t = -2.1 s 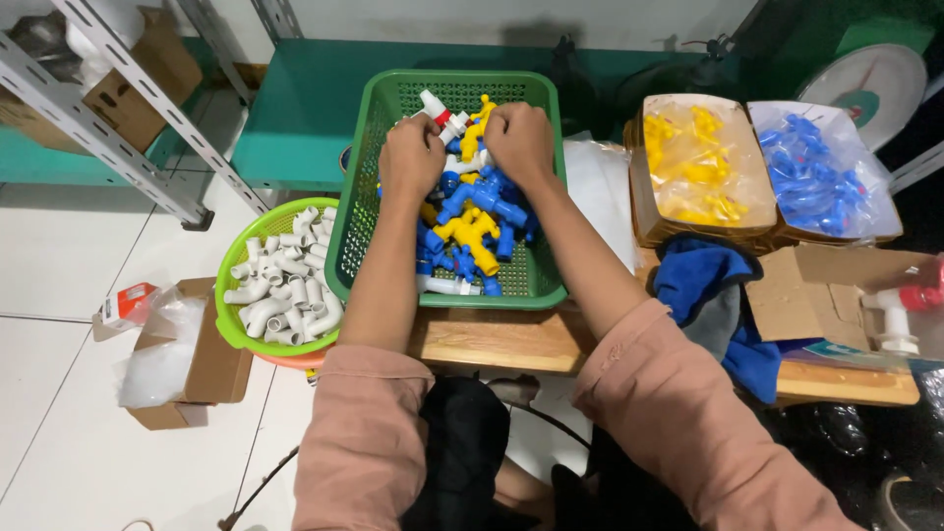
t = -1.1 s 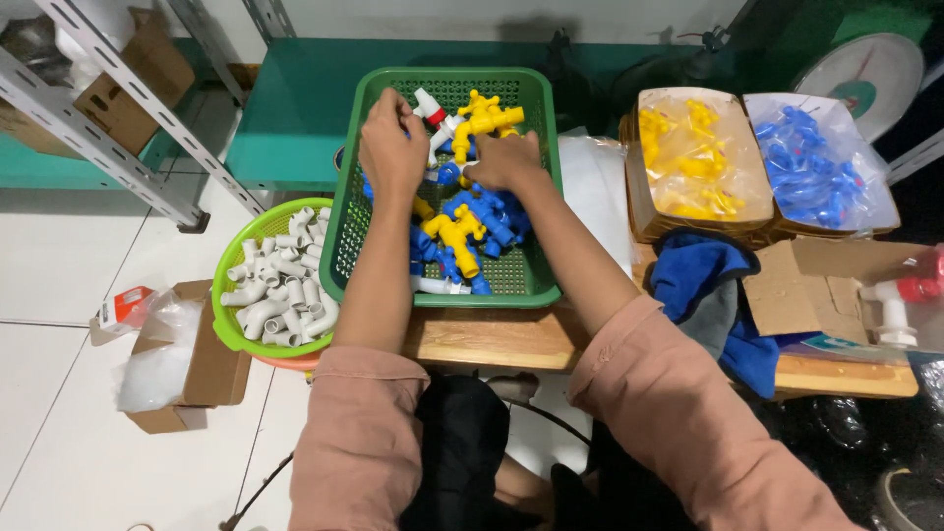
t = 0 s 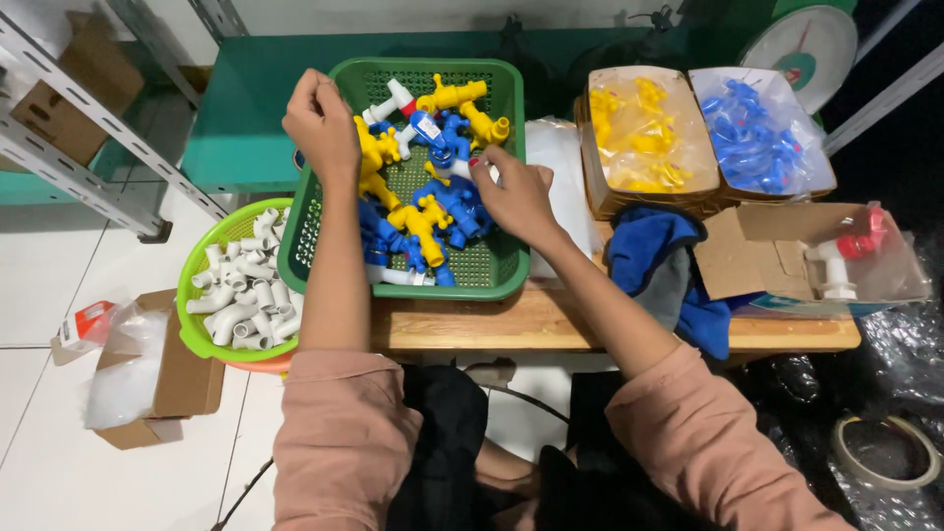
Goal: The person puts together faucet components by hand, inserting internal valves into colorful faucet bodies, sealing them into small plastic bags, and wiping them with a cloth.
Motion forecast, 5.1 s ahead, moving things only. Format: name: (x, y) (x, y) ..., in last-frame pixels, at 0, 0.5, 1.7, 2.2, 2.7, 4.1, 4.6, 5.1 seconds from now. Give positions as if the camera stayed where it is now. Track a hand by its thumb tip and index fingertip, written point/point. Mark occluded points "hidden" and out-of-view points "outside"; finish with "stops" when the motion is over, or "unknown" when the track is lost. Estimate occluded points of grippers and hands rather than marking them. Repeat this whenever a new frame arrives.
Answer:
white faucet with blue handle: (447, 158) (495, 153) (554, 307) (544, 307) (549, 313) (546, 319) stops
white plastic nut: hidden (535, 176) (594, 311) (594, 309) (600, 317) (599, 320) (600, 324) (594, 328)
left hand: (321, 89)/(330, 112) (346, 91)/(364, 109) (572, 310)/(568, 311) (568, 310)/(569, 311) (570, 312)/(567, 316) (568, 319)/(567, 323) stops
right hand: (477, 163)/(480, 177) (539, 168)/(535, 159) (603, 301)/(589, 301) (613, 301)/(592, 304) (595, 332)/(591, 301) (600, 330)/(590, 292) (596, 329)/(592, 314) (593, 316)/(584, 325)

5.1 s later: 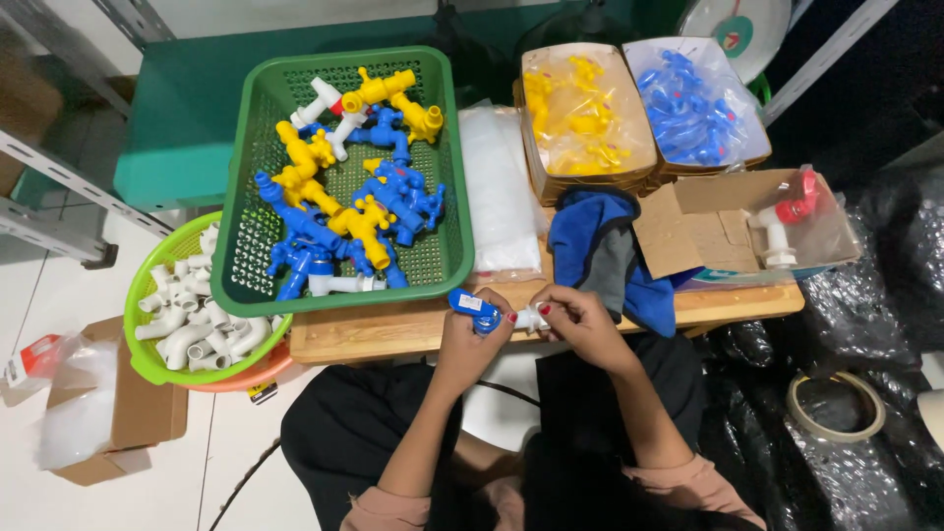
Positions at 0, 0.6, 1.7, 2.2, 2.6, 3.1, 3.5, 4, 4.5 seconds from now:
right hand: (536, 306)/(529, 315) (542, 312)/(534, 307) (544, 311)/(534, 293) (545, 300)/(532, 297) (546, 309)/(534, 293) (542, 310)/(531, 293) (539, 319)/(538, 301) (545, 299)/(533, 301) (540, 321)/(550, 313)

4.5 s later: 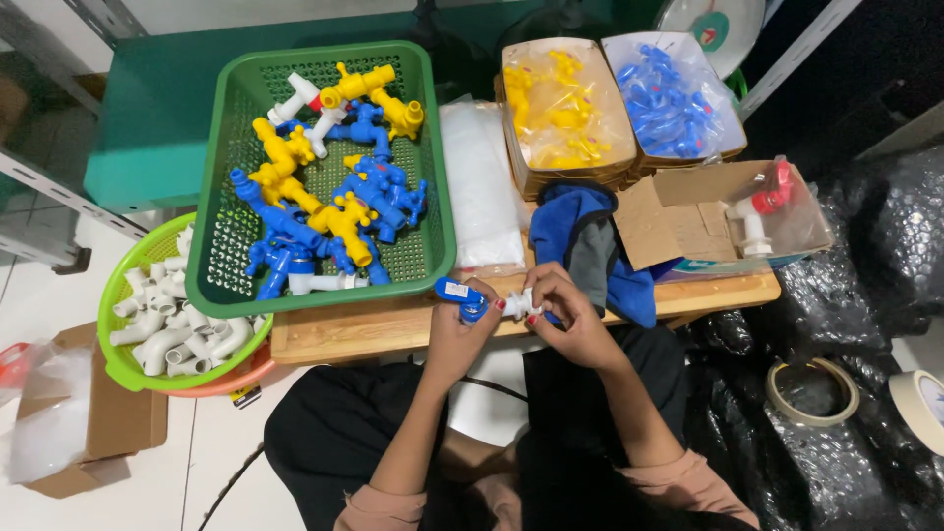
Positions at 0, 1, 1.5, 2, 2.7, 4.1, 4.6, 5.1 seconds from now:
white faucet with blue handle: (481, 307) (480, 308) (471, 310) (474, 312) (467, 308) (483, 293) (493, 287) (495, 294)
left hand: (502, 300)/(498, 304) (499, 299)/(495, 302) (492, 303)/(488, 307) (497, 306)/(493, 310) (480, 305)/(483, 309) (490, 289)/(502, 292) (504, 279)/(506, 286) (508, 286)/(512, 288)
right hand: (524, 315)/(534, 306) (526, 312)/(523, 301) (538, 298)/(518, 285) (525, 316)/(524, 290) (525, 318)/(544, 301) (446, 448)/(450, 445) (494, 433)/(499, 436) (524, 315)/(517, 283)

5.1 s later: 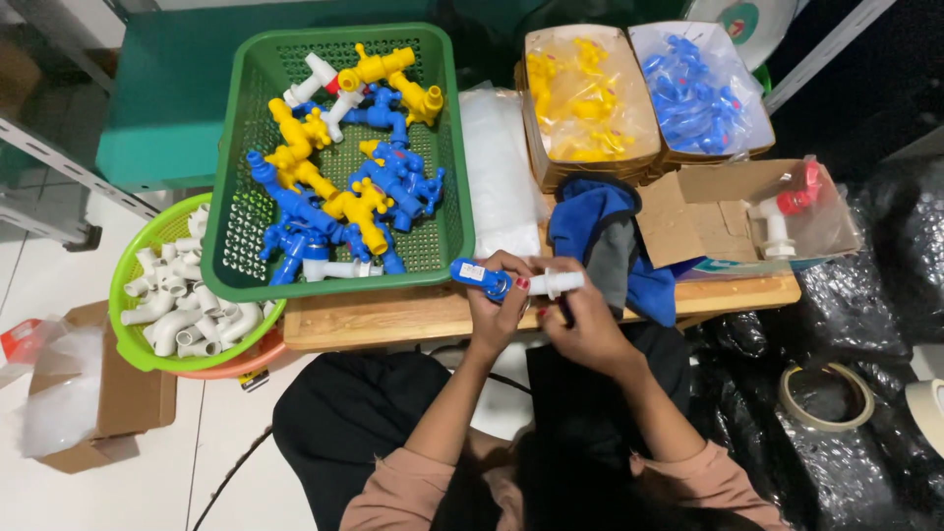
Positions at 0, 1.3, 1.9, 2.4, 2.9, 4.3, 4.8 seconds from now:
white faucet with blue handle: (513, 283) (448, 359) (497, 283) stops
translucent ring washer: (552, 283) (489, 350) (529, 281) stops
left hand: (528, 276)/(531, 277) (464, 348)/(463, 345) (518, 278)/(508, 279) (516, 274)/(509, 274) (521, 278)/(513, 275) stops
right hand: (541, 306)/(536, 272) (424, 324)/(420, 295) (531, 294)/(522, 266) (533, 300)/(533, 275) (534, 294)/(537, 272) (537, 290)/(542, 282) (539, 287)/(537, 278)

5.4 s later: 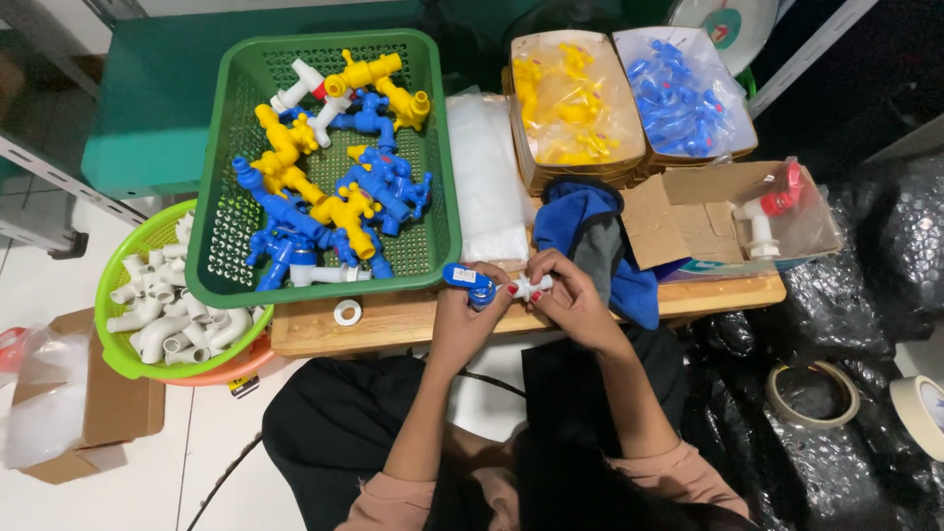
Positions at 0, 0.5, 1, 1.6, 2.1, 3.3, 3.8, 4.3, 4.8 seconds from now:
white faucet with blue handle: (493, 289) (482, 300) (477, 297) (489, 297) (493, 300) (494, 290) (498, 294) (511, 308) (502, 298)
translucent ring washer: (525, 288) (515, 303) (511, 298) (518, 301) (523, 304) hidden (530, 299) stops
left hand: (515, 284)/(509, 281) (508, 295)/(500, 293) (497, 289)/(497, 291) (507, 291)/(501, 291) (511, 294)/(504, 288) (515, 289)/(514, 283) (520, 296)/(518, 290) (536, 311)/(530, 296) (526, 299)/(522, 290)
right hand: (530, 291)/(533, 283) (556, 284)/(554, 260) (525, 304)/(510, 266) (516, 316)/(511, 281) (521, 320)/(525, 296) (522, 319)/(530, 315) (528, 314)/(536, 310) (543, 298)/(548, 294) (532, 308)/(540, 301)

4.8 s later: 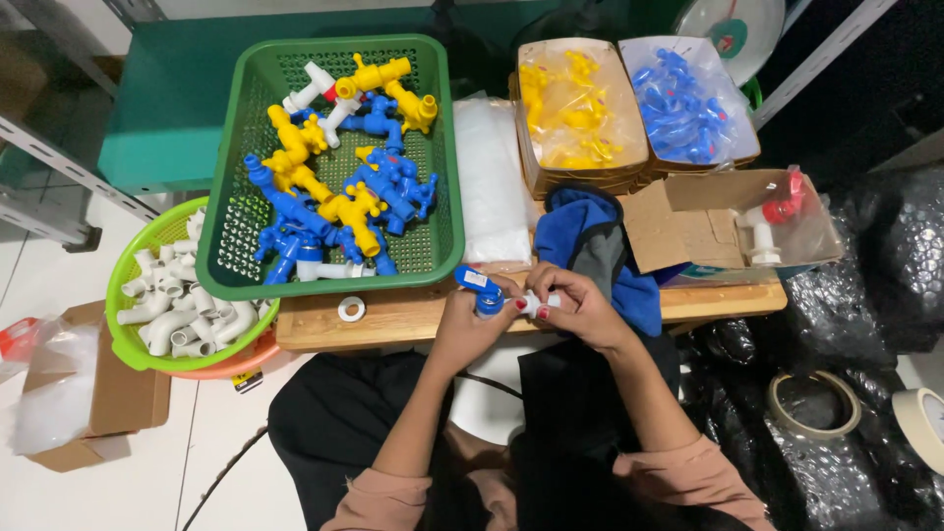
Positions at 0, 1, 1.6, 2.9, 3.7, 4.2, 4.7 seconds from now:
white faucet with blue handle: (501, 299) (507, 313) (487, 296) (392, 346) (280, 446) (295, 448) (447, 381)
translucent ring washer: (534, 302) (539, 300) (553, 298) (518, 303) (389, 313) (381, 309) (381, 310)
left hand: (525, 300)/(522, 292) (529, 314)/(529, 301) (502, 299)/(505, 295) (402, 341)/(424, 336) (235, 468)/(313, 426) (260, 470)/(327, 426) (461, 395)/(473, 369)
right hand: (531, 309)/(539, 303) (540, 301)/(551, 298) (545, 305)/(559, 306) (510, 315)/(514, 291) (383, 324)/(398, 309) (372, 338)/(393, 306) (589, 302)/(617, 277)

